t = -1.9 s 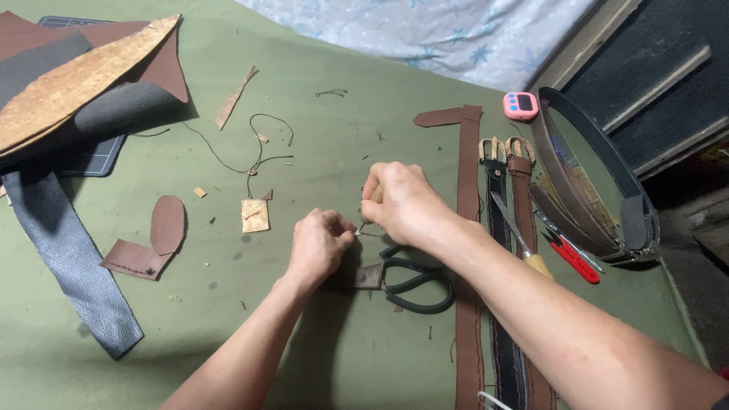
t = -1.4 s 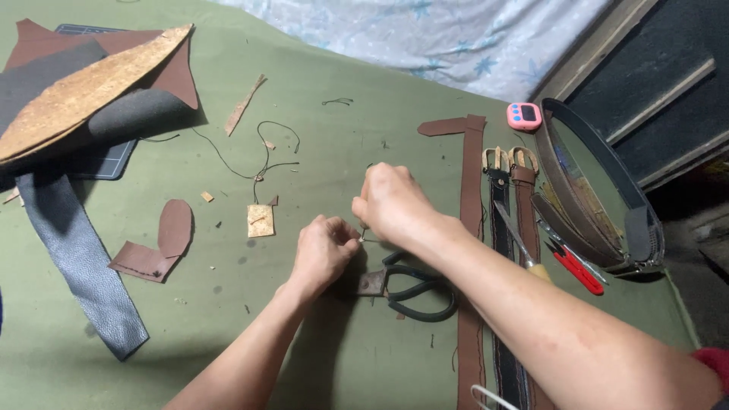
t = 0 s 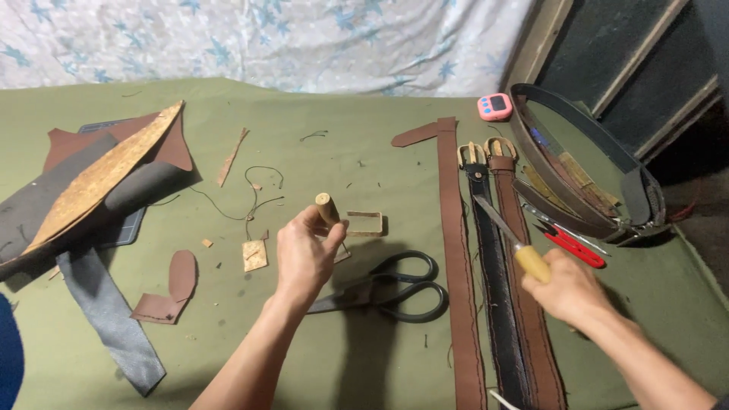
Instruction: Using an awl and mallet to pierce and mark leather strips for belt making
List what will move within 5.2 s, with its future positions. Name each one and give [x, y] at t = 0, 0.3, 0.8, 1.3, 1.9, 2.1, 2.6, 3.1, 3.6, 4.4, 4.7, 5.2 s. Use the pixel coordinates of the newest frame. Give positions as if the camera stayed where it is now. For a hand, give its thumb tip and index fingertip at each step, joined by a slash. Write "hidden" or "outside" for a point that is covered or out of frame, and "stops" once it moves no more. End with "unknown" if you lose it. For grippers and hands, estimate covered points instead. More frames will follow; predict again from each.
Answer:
wooden-handled awl: [329, 214] [338, 209] [335, 209] [339, 215] [342, 223] [340, 217] [340, 218] [343, 222] [343, 217] [348, 219] [347, 221] [303, 178]
wooden-handled chisel: [525, 255] [539, 173] [386, 167] [373, 174] [380, 244] [392, 161] [376, 204] [375, 250] [372, 226] [388, 135] [390, 226] [576, 251]
small tan cork-leather strip: [342, 256] [342, 256] hidden hidden hidden hidden hidden hidden hidden hidden hidden [346, 220]
left hand: [342, 224]/[340, 231] [346, 223]/[341, 230] [342, 224]/[337, 230] [345, 229]/[344, 231] [349, 231]/[347, 242] [347, 231]/[345, 240] [346, 233]/[343, 242] [350, 233]/[349, 239] [349, 235]/[348, 239] [354, 230]/[347, 242] [354, 233]/[348, 241] [319, 174]/[327, 186]
right hand: [531, 284]/[538, 275] [524, 205]/[544, 185] [391, 210]/[409, 155] [384, 218]/[409, 148] [391, 277]/[386, 238] [396, 202]/[416, 139] [386, 241]/[397, 175] [386, 281]/[388, 231] [382, 259]/[386, 204] [396, 203]/[418, 127] [398, 255]/[405, 202] [570, 274]/[585, 237]

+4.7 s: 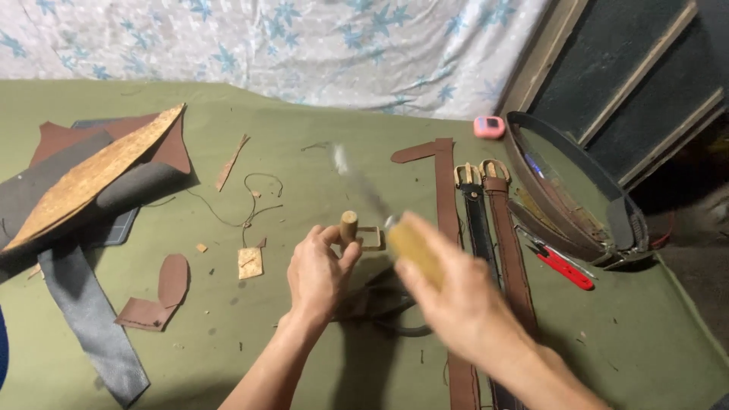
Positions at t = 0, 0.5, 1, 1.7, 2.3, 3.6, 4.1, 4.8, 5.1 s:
wooden-handled awl: [349, 231] [311, 186] [307, 138] [317, 141] [318, 139] [293, 137] [364, 188] [404, 259] [412, 285]
wooden-handled chisel: [401, 236] [570, 270] hidden hidden hidden hidden hidden [575, 273] [575, 273]
small tan cork-leather strip: hidden [350, 229] [366, 103] [410, 134] [417, 133] [401, 187] [386, 195] [372, 202] [372, 227]
left hand: [355, 244]/[348, 251] [327, 183]/[333, 195] [286, 132]/[300, 140] [296, 137]/[295, 134] [311, 136]/[314, 125] [300, 144]/[319, 117] [382, 195]/[391, 145] [362, 203]/[361, 189] [363, 231]/[373, 228]
right hand: [403, 266]/[410, 214] [561, 293]/[575, 258] [471, 147]/[459, 124] [404, 118]/[404, 106] [424, 122]/[424, 111] [420, 171]/[406, 167] [418, 157]/[393, 186] [394, 229]/[365, 241] [393, 253]/[372, 268]

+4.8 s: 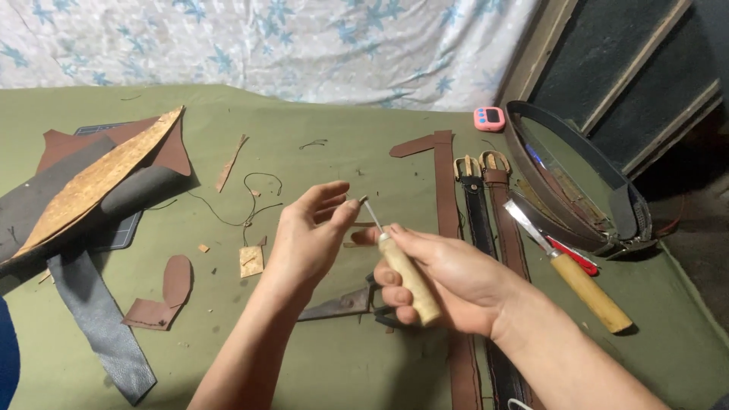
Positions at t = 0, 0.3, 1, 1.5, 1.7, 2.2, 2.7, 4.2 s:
wooden-handled awl: [396, 257] [405, 283] [417, 277] [394, 277] [415, 259] [414, 252] [417, 281] [404, 254]
small tan cork-leather strip: [362, 202] [364, 226] [375, 240] hidden hidden hidden hidden [343, 210]
left hand: [353, 203]/[354, 188] [356, 230]/[366, 227] [363, 241]/[384, 238] [356, 239]/[383, 236] [359, 231]/[382, 223] [364, 215]/[389, 208] [367, 231]/[389, 220] [350, 213]/[353, 208]
right hand: [385, 228]/[358, 241] [385, 251]/[365, 267] [404, 254]/[396, 271] [387, 277]/[383, 301] [412, 243]/[411, 249] [421, 236]/[420, 252] [404, 252]/[389, 282] [395, 267]/[403, 255]

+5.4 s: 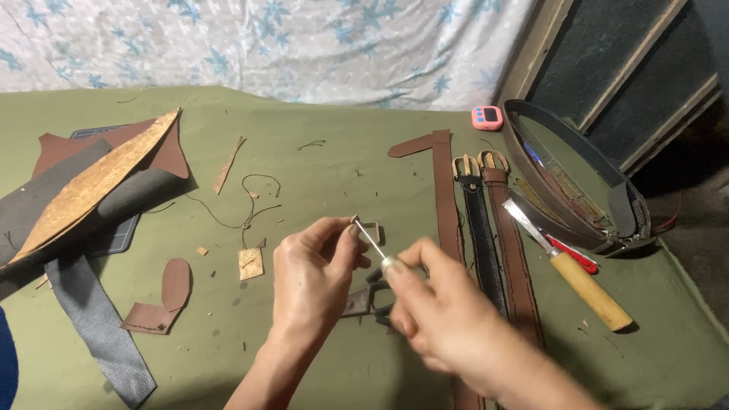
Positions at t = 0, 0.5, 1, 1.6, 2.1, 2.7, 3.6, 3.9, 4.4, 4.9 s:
wooden-handled awl: [392, 266] [403, 255] [401, 260] [398, 260] [399, 255] [406, 257] [408, 258] [417, 260] [399, 260] [397, 252]
small tan cork-leather strip: [354, 220] [352, 215] hidden hidden hidden hidden hidden hidden [349, 202] [357, 199]
left hand: [357, 229]/[368, 233] [355, 222]/[363, 223] [350, 227]/[358, 213] [352, 230]/[365, 214] [348, 226]/[369, 212] [351, 219]/[365, 202] [353, 224]/[376, 210] [359, 222]/[380, 208] [355, 210]/[353, 177] [344, 212]/[359, 197]
right hand: [388, 264]/[397, 281] [394, 260]/[403, 267] [393, 264]/[405, 275] [411, 252]/[379, 262] [409, 252]/[384, 249] [393, 264]/[409, 269] [420, 250]/[386, 259] [407, 268]/[422, 273] [399, 246]/[382, 264] [391, 261]/[404, 255]

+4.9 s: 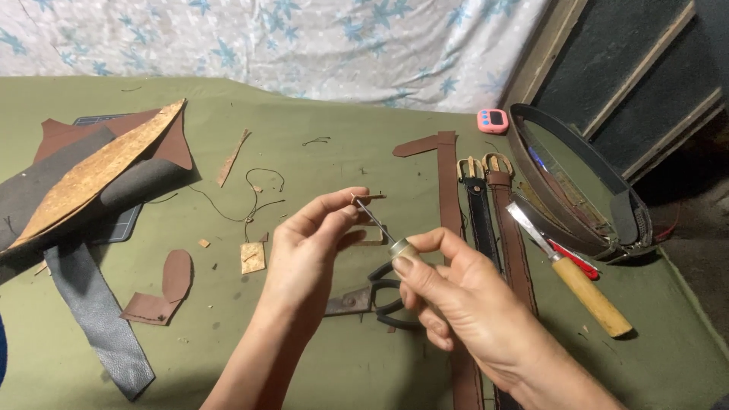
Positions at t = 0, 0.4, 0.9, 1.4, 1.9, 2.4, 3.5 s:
wooden-handled awl: [404, 253] [414, 259] [404, 262] [409, 258] [409, 263] [394, 266] [401, 262]
small tan cork-leather strip: [367, 198] [370, 192] [361, 192] [359, 191] [351, 195] [354, 207] [356, 201]
left hand: [354, 211]/[369, 196] [356, 201]/[365, 185] [358, 199]/[359, 186] [353, 208]/[359, 177] [344, 219]/[348, 183] [355, 210]/[363, 193] [354, 205]/[365, 203]
right hand: [399, 261]/[411, 256] [397, 269]/[408, 263] [389, 264]/[403, 269] [392, 271]/[405, 257] [392, 276]/[403, 263] [392, 255]/[399, 279] [390, 263]/[402, 279]

